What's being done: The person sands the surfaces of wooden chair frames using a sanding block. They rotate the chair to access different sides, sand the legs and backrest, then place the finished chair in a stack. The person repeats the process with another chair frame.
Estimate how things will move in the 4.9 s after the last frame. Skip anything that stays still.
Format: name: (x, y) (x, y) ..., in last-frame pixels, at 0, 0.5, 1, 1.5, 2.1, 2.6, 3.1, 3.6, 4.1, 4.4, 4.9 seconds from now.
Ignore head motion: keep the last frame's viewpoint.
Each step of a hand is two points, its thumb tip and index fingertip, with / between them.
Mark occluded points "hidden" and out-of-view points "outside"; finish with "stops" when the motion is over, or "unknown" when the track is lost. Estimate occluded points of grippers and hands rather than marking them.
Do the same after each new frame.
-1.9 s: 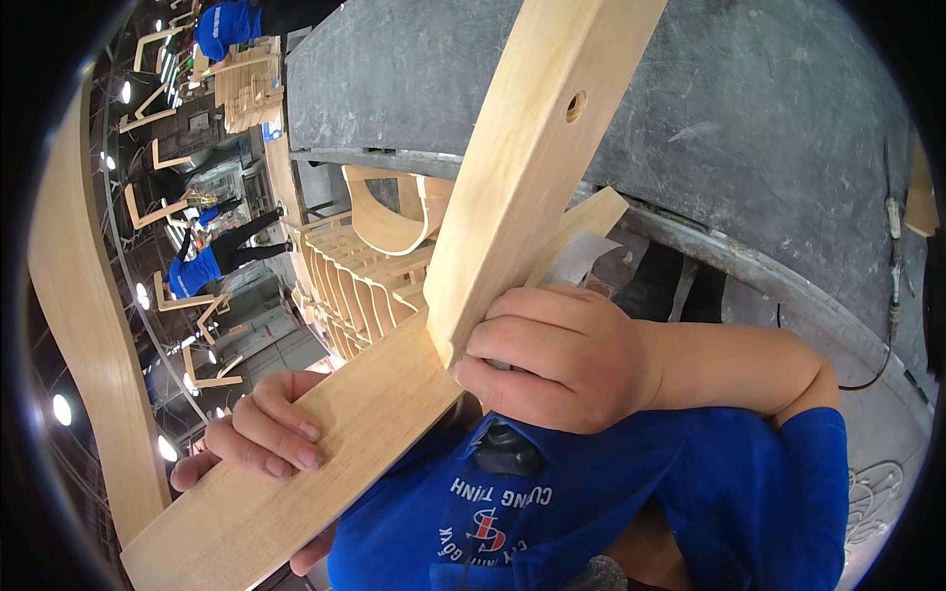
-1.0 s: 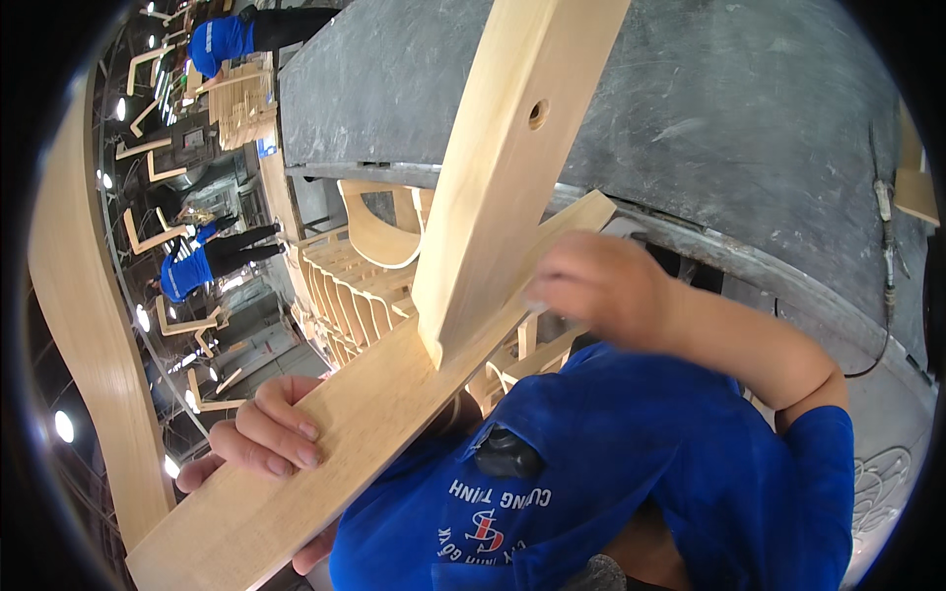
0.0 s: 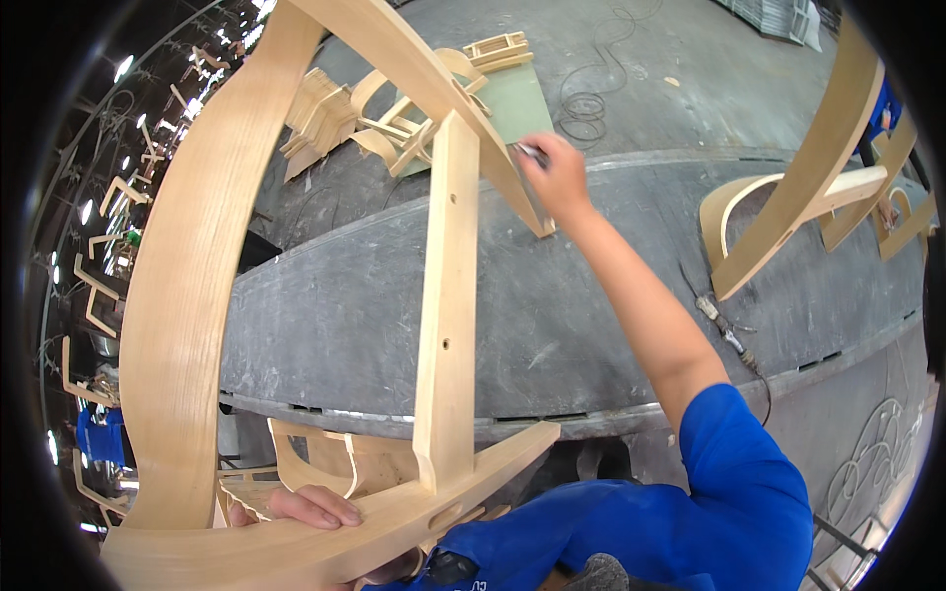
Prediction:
wooden chair frame with curved backrest: (296, 295) (243, 264) (158, 264) (245, 216) (708, 255) (808, 262) (655, 295) (627, 162) (632, 162) (624, 174) (492, 346)
gray sandpaper sheet: (529, 152) (479, 101) (598, 341) (656, 426) (707, 448) (751, 424) hidden hidden hidden hidden hidden
left hand: outside/(227, 485) (300, 547)/(323, 495) (282, 496)/(200, 375) (630, 356)/(250, 155) (866, 380)/(842, 253) (873, 364)/(860, 285) (796, 407)/(778, 342) (676, 427)/(674, 360) (675, 436)/(678, 403) (657, 435)/(659, 410) (76, 281)/(103, 183)
right hand: (521, 153)/(524, 146) (472, 106)/(484, 103) (576, 303)/(580, 305) (656, 413)/(640, 397) (699, 468)/(699, 408) (756, 428)/(749, 407) unknown

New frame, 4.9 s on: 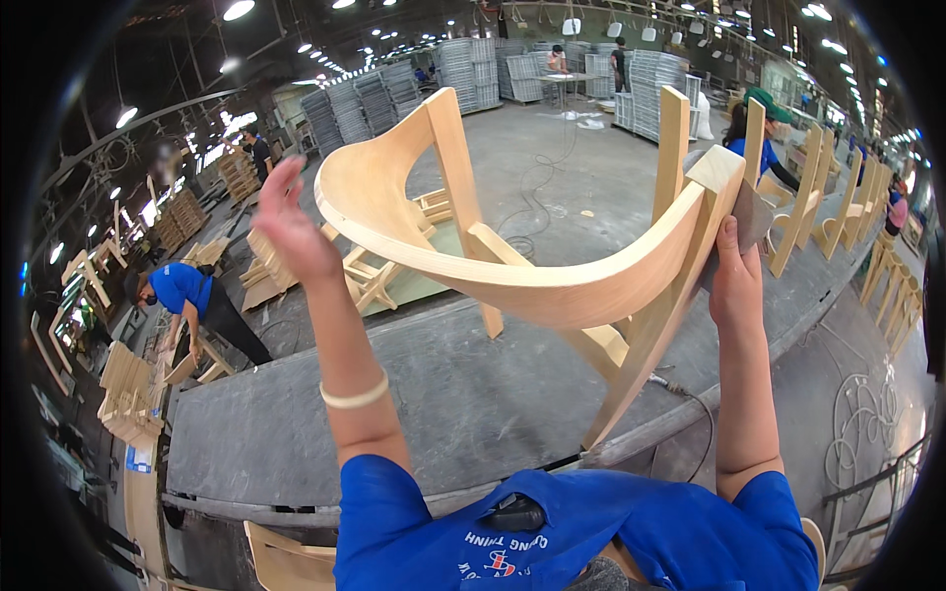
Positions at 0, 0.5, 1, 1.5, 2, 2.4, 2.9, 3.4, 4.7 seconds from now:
wooden chair frame with curved backrest: (554, 295) (515, 322) (463, 416) (497, 326) (471, 334) (446, 312) (453, 308) (439, 279) (413, 290)
gray sandpaper sheet: (751, 219) (740, 193) (549, 142) (672, 208) (597, 281) (570, 265) (601, 244) (644, 179) (636, 190)
left hand: (259, 205)/(299, 166) (265, 264)/(320, 270) (491, 486)/(425, 467) (542, 343)/(464, 358) (533, 324)/(412, 315) (517, 301)/(385, 259) (495, 280)/(387, 215) (405, 285)/(326, 278) (246, 318)/(242, 295)
right hand: (725, 212)/(711, 197) (738, 205)/(716, 191) (595, 124)/(559, 127) (694, 251)/(667, 209) (629, 296)/(560, 270) (614, 271)/(543, 241) (601, 272)/(527, 218) (654, 186)/(615, 148) (640, 161)/(605, 162)

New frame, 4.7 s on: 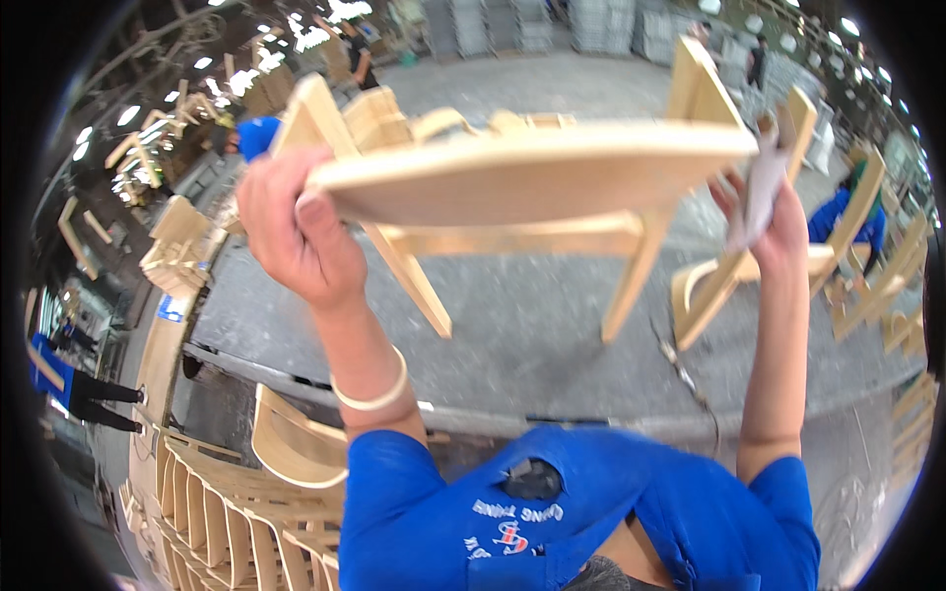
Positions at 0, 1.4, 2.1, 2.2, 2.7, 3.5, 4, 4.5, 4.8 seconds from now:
wooden chair frame with curved backrest: (517, 199) (728, 122) hidden hidden hidden hidden hidden hidden hidden
gray sandpaper sheet: (758, 189) (902, 169) hidden hidden hidden hidden hidden hidden hidden
left hand: (317, 181)/(320, 157) (225, 53)/(246, 13) unknown

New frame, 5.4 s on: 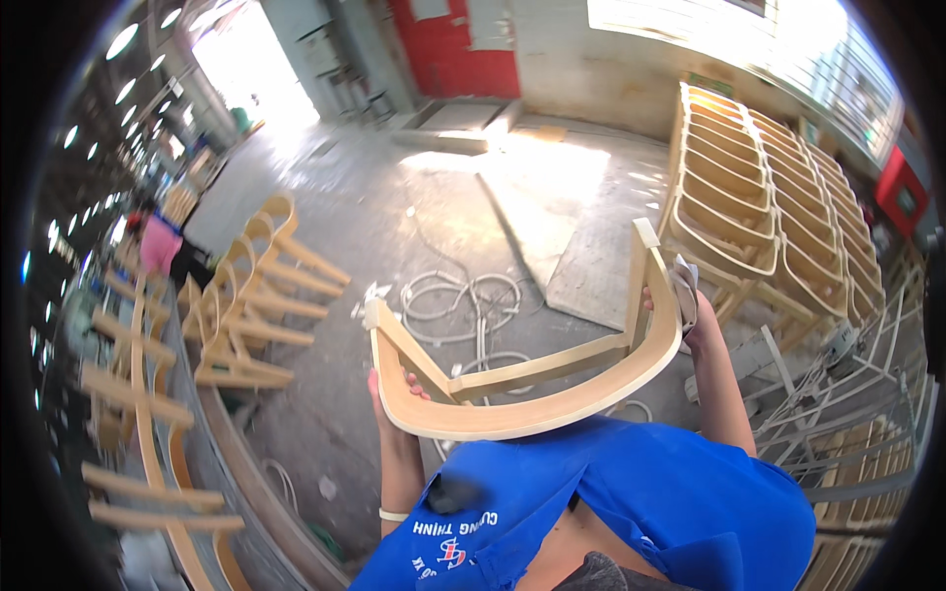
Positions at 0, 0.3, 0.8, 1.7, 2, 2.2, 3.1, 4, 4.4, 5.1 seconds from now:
wooden chair frame with curved backrest: (532, 392) (535, 297) (576, 187) (615, 89) (624, 91) (626, 92) (638, 98) (688, 121) (695, 109) (682, 128)
gray sandpaper sheet: (684, 293) (692, 254) (675, 177) (683, 95) (681, 92) (678, 92) (676, 102) (701, 104) (703, 106) (706, 112)
left hand: (368, 371)/(402, 368) (397, 255)/(427, 259) (471, 156)/(489, 164) (562, 70)/(566, 77) (580, 77)/(579, 84) (584, 81)/(585, 87) (606, 90)/(606, 93) (549, 159)/(552, 168) (545, 164)/(551, 172) (532, 140)/(531, 143)
right hand: (671, 285)/(657, 282) (683, 236)/(669, 234) (671, 167)/(659, 168) (682, 91)/(675, 91) (679, 88)/(675, 89) (678, 88)/(674, 90) (678, 98)/(677, 102) (697, 103)/(702, 109) (698, 99)/(704, 106) (702, 108)/(707, 115)

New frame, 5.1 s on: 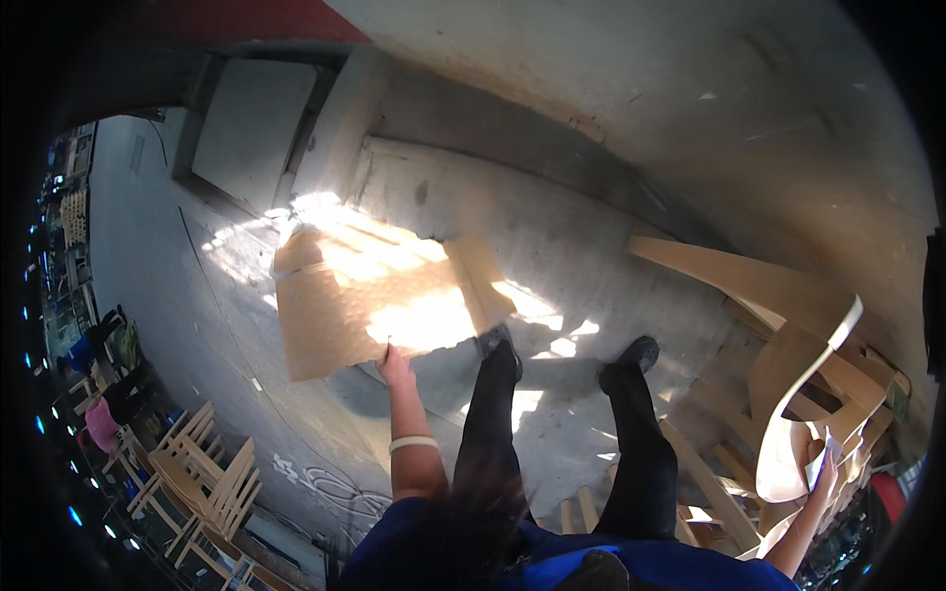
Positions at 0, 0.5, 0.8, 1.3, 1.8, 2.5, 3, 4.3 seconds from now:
wooden chair frame with curved backrest: (798, 355) (733, 380) (733, 381) (788, 405) (804, 369) (801, 359) (806, 354) (807, 379)
gray sandpaper sheet: (822, 461) (789, 430) (780, 428) (799, 418) (818, 396) (821, 375) (825, 373) (816, 397)
torn brown cardboard sheet: (387, 295) (598, 217) (858, 271) (871, 340) (863, 304) (874, 306) (877, 286) (839, 301)
left hand: (390, 338)/(389, 334) (355, 311)/(357, 276) (903, 328)/(909, 297) (909, 336)/(908, 328) (904, 305)/(905, 292) (916, 325)/(925, 315) (796, 252)/(760, 206) (857, 281)/(867, 277)
right hand: (831, 446)/(824, 445) (806, 425)/(800, 429) (799, 426)/(794, 427) (813, 415)/(807, 413) (833, 395)/(823, 397) (834, 381)/(826, 379) (840, 376)/(826, 377) (828, 407)/(817, 405)

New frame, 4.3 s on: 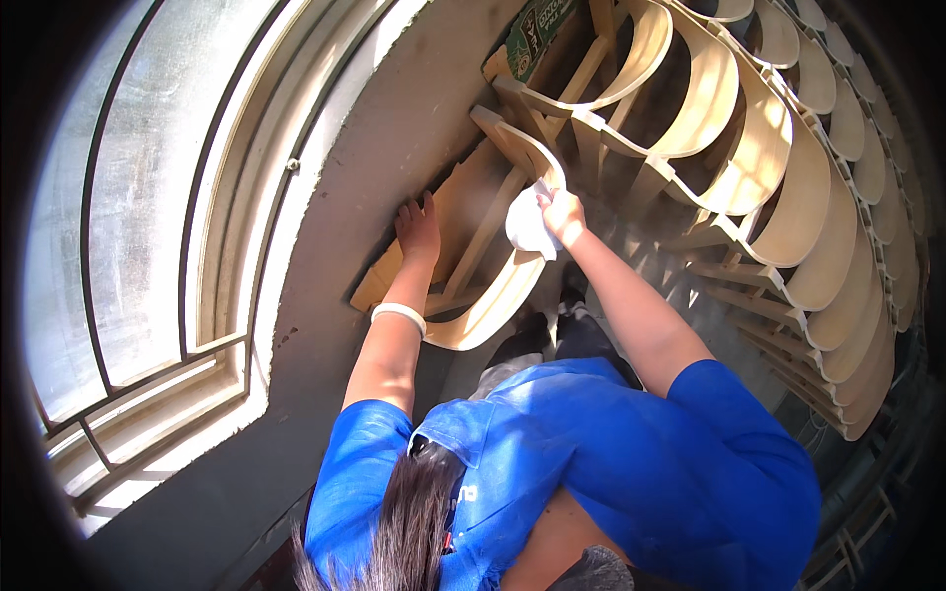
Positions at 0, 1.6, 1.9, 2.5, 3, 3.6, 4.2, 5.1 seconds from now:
wooden chair frame with curved backrest: (500, 266) (517, 245) (509, 254) (513, 245) (511, 247) (509, 243) (501, 248) (521, 163)
gray sandpaper sheet: (529, 222) (553, 210) (552, 204) (557, 185) (544, 203) (533, 202) (534, 195) (656, 473)
torn brown cardboard sheet: (451, 222) (455, 187) (453, 180) (447, 188) (452, 184) (459, 167) (471, 170) (471, 170)
left hand: (426, 220)/(423, 198) (402, 231)/(398, 235) (403, 226)/(399, 229) (414, 234)/(408, 213) (405, 236)/(403, 219) (419, 247)/(414, 227) (422, 262)/(412, 245) (459, 192)/(452, 179)
right hand: (540, 196)/(548, 198) (565, 186)/(561, 185) (559, 181)/(560, 173) (564, 162)/(573, 159) (555, 187)/(552, 182) (549, 182)/(545, 180) (550, 185)/(548, 178) (662, 477)/(666, 470)

